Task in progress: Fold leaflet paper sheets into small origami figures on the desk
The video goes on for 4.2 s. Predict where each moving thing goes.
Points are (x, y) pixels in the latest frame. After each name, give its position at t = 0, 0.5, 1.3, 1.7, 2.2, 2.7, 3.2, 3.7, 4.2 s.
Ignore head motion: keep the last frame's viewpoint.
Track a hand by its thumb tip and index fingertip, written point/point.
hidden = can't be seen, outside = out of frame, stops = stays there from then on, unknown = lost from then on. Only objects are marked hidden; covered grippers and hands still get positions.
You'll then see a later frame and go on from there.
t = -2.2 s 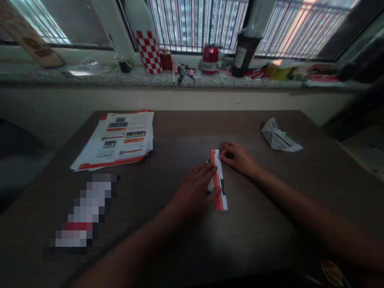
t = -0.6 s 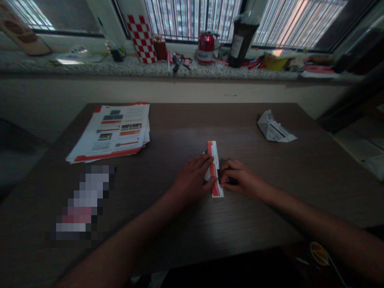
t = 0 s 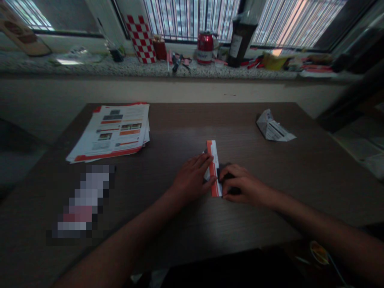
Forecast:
folded red-and-white leaflet sheet: (213, 168) (213, 168) (208, 167) (208, 158) (207, 158) (205, 156) (207, 159) (206, 158) (209, 153)
left hand: (214, 178)/(213, 159) (214, 178)/(214, 159) (204, 176)/(212, 162) (206, 183)/(216, 169) (210, 189)/(215, 169) (205, 176)/(208, 163) (201, 169)/(205, 163) (202, 168)/(205, 164) (200, 161)/(202, 161)
right hand: (224, 196)/(224, 196) (224, 199)/(224, 198) (224, 165)/(216, 151) (220, 173)/(212, 156) (220, 167)/(216, 148) (222, 166)/(217, 155) (219, 167)/(215, 159) (220, 163)/(216, 161) (218, 171)/(211, 161)

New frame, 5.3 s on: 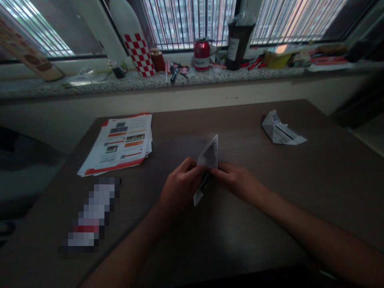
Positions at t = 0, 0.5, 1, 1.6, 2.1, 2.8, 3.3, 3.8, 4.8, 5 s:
folded red-and-white leaflet sheet: (206, 169) (206, 168) (205, 168) (208, 170) (210, 172) (211, 172) (213, 174) stops
left hand: (199, 172)/(208, 171) (190, 169)/(197, 167) (188, 170)/(195, 166) (188, 169)/(190, 162) (192, 173)/(198, 167) (191, 178)/(201, 173) (200, 183)/(203, 175) (199, 184)/(212, 176) (202, 185)/(208, 182) (203, 185)/(208, 182)
right hand: (215, 179)/(207, 174) (220, 175)/(212, 171) (222, 172)/(215, 168) (225, 177)/(216, 168) (226, 169)/(224, 164) (230, 170)/(221, 168) (232, 175)/(220, 172) (228, 179)/(218, 177) (221, 188)/(209, 179) (222, 189)/(209, 183)

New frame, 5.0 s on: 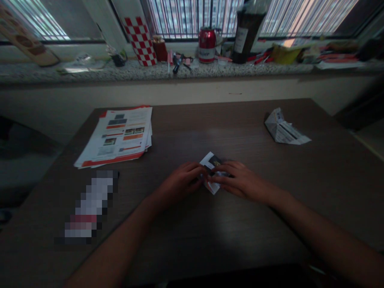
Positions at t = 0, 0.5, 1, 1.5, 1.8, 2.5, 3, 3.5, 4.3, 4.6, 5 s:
left hand: (203, 181)/(208, 178) (202, 181)/(208, 179) (203, 181)/(209, 180) (203, 182)/(208, 178) (203, 182)/(207, 179) (203, 183)/(208, 179) (203, 184)/(209, 179) (204, 186)/(213, 180) (201, 173)/(206, 169) (200, 170)/(205, 164) (201, 172)/(205, 168)
right hand: (222, 186)/(209, 180) (224, 185)/(209, 183) (214, 182)/(214, 180) (210, 180)/(213, 179) (210, 179)/(213, 179) (210, 181)/(212, 178) (218, 189)/(213, 185) (224, 188)/(215, 180) (233, 173)/(223, 167) (228, 163)/(222, 161) (223, 165)/(218, 163)

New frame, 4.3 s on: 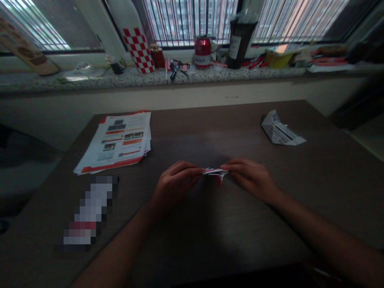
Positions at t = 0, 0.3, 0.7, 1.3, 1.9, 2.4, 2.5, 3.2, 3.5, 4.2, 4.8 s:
folded red-and-white leaflet sheet: (215, 173) (215, 176) (215, 181) stops
left hand: (199, 176)/(204, 172) (199, 173)/(203, 167) (200, 175)/(204, 171) (207, 175)/(208, 172) (206, 172)/(207, 171) (206, 169)/(208, 165) stops
right hand: (231, 175)/(221, 169) (226, 165)/(220, 164) (221, 168)/(216, 165) (218, 171)/(214, 168) (216, 177)/(213, 167) (219, 176)/(206, 165) (218, 175)/(207, 164) (219, 174)/(209, 164) (219, 175)/(207, 164) (220, 176)/(208, 166) (219, 176)/(209, 167)

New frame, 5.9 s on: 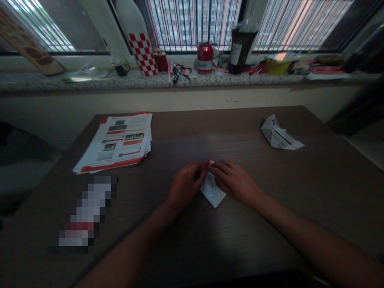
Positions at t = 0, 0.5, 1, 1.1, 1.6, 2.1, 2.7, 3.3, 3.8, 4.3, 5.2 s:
folded red-and-white leaflet sheet: (213, 184) (214, 184) (214, 181) (213, 179) (212, 175) (211, 172) (211, 172) (212, 172) (212, 173) (212, 172) (209, 168)
left hand: (204, 172)/(209, 166) (207, 176)/(211, 171) (207, 181)/(215, 171) (205, 178)/(210, 167) (206, 178)/(203, 162) (209, 183)/(208, 164) (213, 182)/(210, 163) (212, 180)/(210, 162) (212, 180)/(210, 162) (212, 181)/(209, 162) (212, 189)/(211, 170)
right hand: (217, 179)/(205, 170) (219, 179)/(210, 174) (222, 178)/(215, 170) (223, 178)/(216, 170) (223, 179)/(218, 168) (219, 181)/(216, 160) (219, 177)/(216, 160) (216, 181)/(214, 159) (220, 183)/(218, 159) (224, 185)/(220, 160) (226, 182)/(219, 165)

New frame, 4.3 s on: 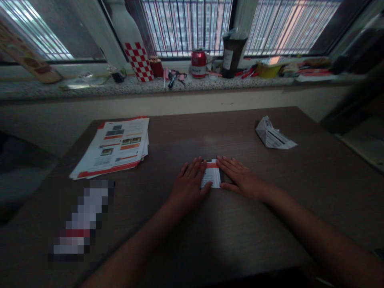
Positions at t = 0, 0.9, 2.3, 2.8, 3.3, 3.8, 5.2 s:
left hand: (210, 183)/(206, 164) (209, 191)/(208, 172) (201, 181)/(207, 177) (202, 183)/(207, 179) (201, 184)/(206, 183) (208, 200)/(217, 185) (202, 181)/(203, 174)
right hand: (221, 187)/(216, 161) (222, 183)/(216, 166) (225, 177)/(217, 170) (225, 177)/(216, 173) (225, 177)/(216, 172) (224, 175)/(215, 165) (222, 178)/(216, 171)

